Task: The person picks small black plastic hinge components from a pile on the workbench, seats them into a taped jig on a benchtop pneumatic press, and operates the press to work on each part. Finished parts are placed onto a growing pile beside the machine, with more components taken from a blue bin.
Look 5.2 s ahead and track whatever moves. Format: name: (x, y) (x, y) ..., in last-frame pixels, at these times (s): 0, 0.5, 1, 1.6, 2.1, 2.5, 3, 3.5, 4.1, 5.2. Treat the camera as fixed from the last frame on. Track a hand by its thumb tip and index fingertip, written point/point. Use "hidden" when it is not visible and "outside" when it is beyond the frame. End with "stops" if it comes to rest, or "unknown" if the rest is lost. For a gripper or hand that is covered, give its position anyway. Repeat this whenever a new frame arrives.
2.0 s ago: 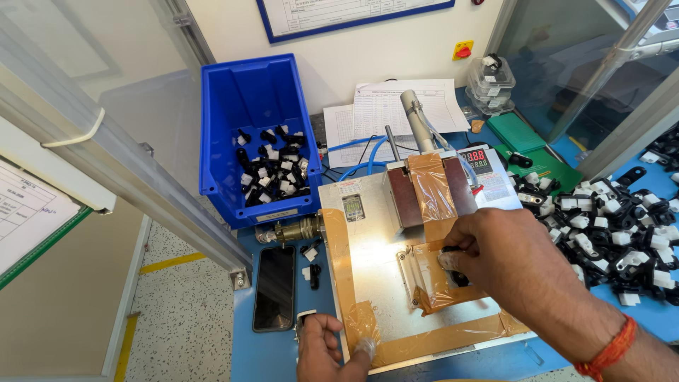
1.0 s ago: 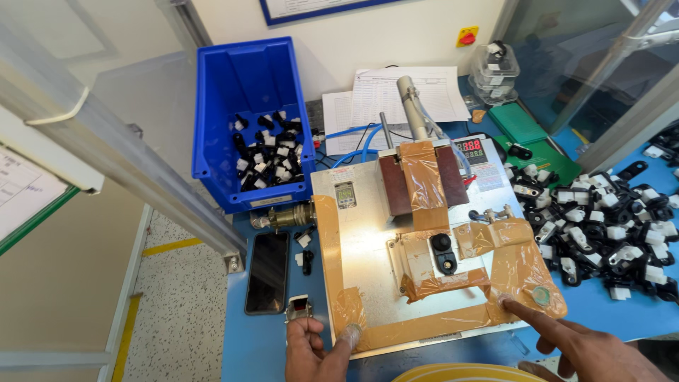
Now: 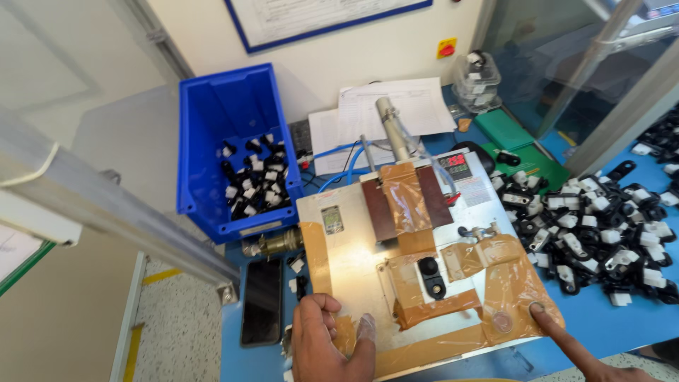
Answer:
left hand: (368, 326)/(334, 306) (378, 325)/(347, 303) (383, 327)/(350, 306) (384, 317)/(353, 295) (378, 321)/(347, 299) (383, 318)/(350, 300) (379, 315)/(348, 295) (361, 326)/(326, 310) (358, 355)/(323, 344) (347, 338)/(312, 339)
right hand: (567, 374)/(536, 315) (548, 362)/(524, 313) (546, 370)/(519, 317) (556, 373)/(519, 316) unknown

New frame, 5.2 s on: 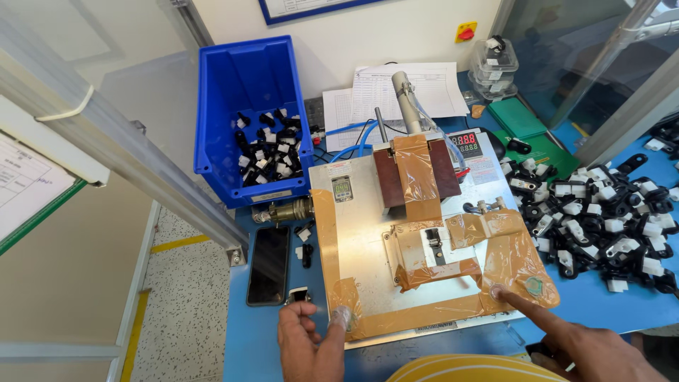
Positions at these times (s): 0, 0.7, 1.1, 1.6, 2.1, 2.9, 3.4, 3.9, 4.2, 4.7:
black plastic hinge component with white connector: hidden (512, 317) (441, 252) (441, 248) (438, 248) stops
left hand: (346, 311)/(313, 310) (355, 325)/(318, 312) (358, 333)/(321, 321) (367, 338)/(325, 320) (373, 346)/(330, 326) (358, 296)/(325, 283) (356, 340)/(318, 324) (336, 326)/(300, 318) (354, 299)/(316, 276) (381, 291)/(346, 265)
right hand: (530, 356)/(510, 294) (512, 320)/(513, 281) (446, 246)/(456, 234) (459, 247)/(463, 233) (460, 256)/(471, 252) (454, 253)/(465, 248) (575, 311)/(579, 316) (551, 310)/(548, 314) (534, 311)/(538, 315) (522, 305)/(535, 310)

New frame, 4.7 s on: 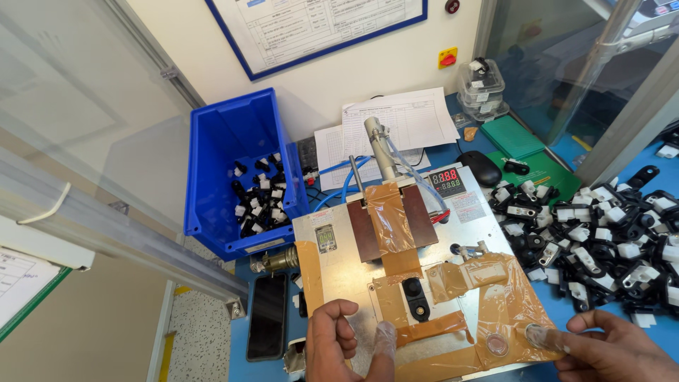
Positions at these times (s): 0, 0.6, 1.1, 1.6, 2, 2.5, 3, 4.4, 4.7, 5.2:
black plastic hinge component with white connector: (573, 212) (573, 212) (573, 212) (573, 212) (573, 212) (573, 212) (573, 213) hidden outside outside
left hand: (389, 332)/(350, 306) (393, 326)/(361, 297) (395, 328)/(361, 299) (397, 311)/(354, 290) (409, 286)/(356, 269) (407, 288)/(365, 265) (406, 291)/(371, 264) (397, 311)/(375, 282) (409, 308)/(386, 279) (423, 290)/(409, 264)
right hand: (554, 331)/(570, 335) (544, 332)/(569, 337) (542, 334)/(567, 335) (580, 317)/(592, 319) (612, 329)/(631, 336) (582, 289)/(599, 274) (579, 218)/(583, 199) outside/(552, 332) outside/(567, 333) (591, 369)/(584, 362)

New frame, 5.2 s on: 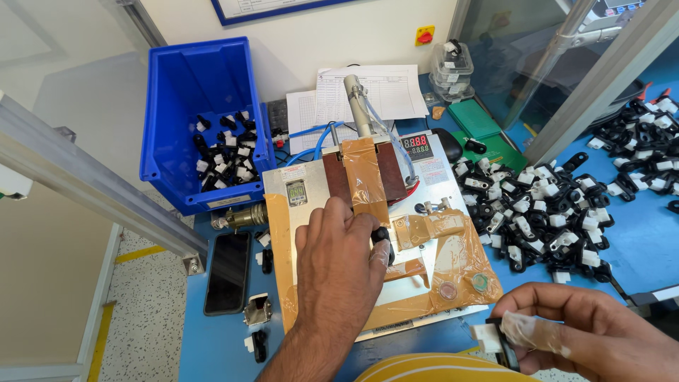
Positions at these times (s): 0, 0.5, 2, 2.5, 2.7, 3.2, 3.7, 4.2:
black plastic hinge component with white connector: (383, 245) (340, 213) hidden hidden hidden hidden hidden hidden
black plastic hinge component with white connector: (499, 342) (406, 253) (383, 249) stops
left hand: (384, 251)/(373, 227) (343, 225)/(331, 207) (338, 266)/(327, 241) (368, 277)/(356, 245) (370, 275)/(357, 245) (373, 268)/(361, 238) (377, 235)/(342, 234) (376, 247)/(338, 244)
right hand: (516, 323)/(511, 319) (427, 252)/(433, 246) (500, 292)/(509, 300) (488, 331)/(476, 292) (500, 345)/(477, 304) (502, 348)/(483, 300) (517, 324)/(531, 303) (526, 303)/(539, 293)

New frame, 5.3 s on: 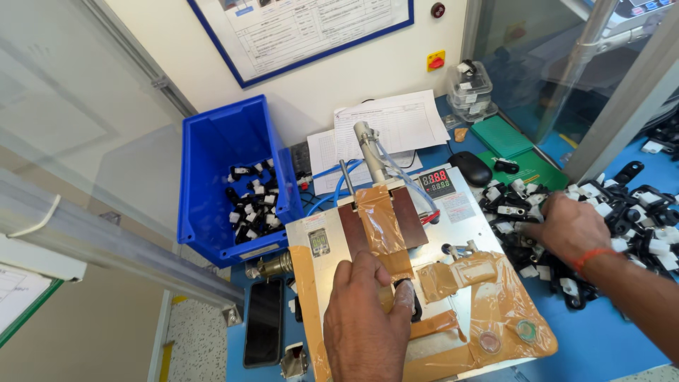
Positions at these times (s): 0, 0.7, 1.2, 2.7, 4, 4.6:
black plastic hinge component with white connector: (412, 301) (414, 297) (416, 295) (235, 224) hidden hidden
black plastic hinge component with white connector: hidden (579, 358) outside (420, 296) (412, 297) (412, 297)
left hand: (407, 292)/(380, 278) (419, 295)/(408, 281) (419, 286)/(407, 281) (263, 209)/(252, 208) (360, 316)/(324, 279) (375, 314)/(338, 272)
right hand: (524, 230)/(548, 221) (574, 349)/(563, 304) outside/(554, 338) (436, 281)/(449, 270) (601, 326)/(597, 325) outside/(555, 330)

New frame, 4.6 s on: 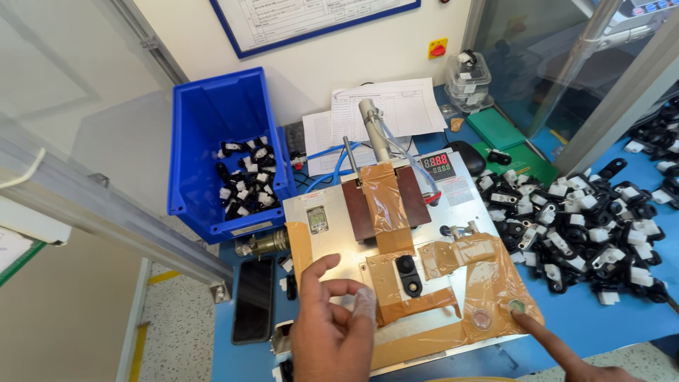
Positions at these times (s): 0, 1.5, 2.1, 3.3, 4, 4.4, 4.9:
left hand: (366, 295)/(331, 253) (380, 302)/(355, 272) (320, 360)/(291, 345) (308, 351)/(288, 349) (398, 265)/(351, 240) (390, 267)/(339, 247) (385, 272)/(346, 250)
right hand: (551, 378)/(528, 317) (536, 380)/(516, 309) (567, 361)/(529, 305) (544, 368)/(532, 310) (544, 352)/(547, 303) (547, 329)/(552, 297) (481, 241)/(486, 222)

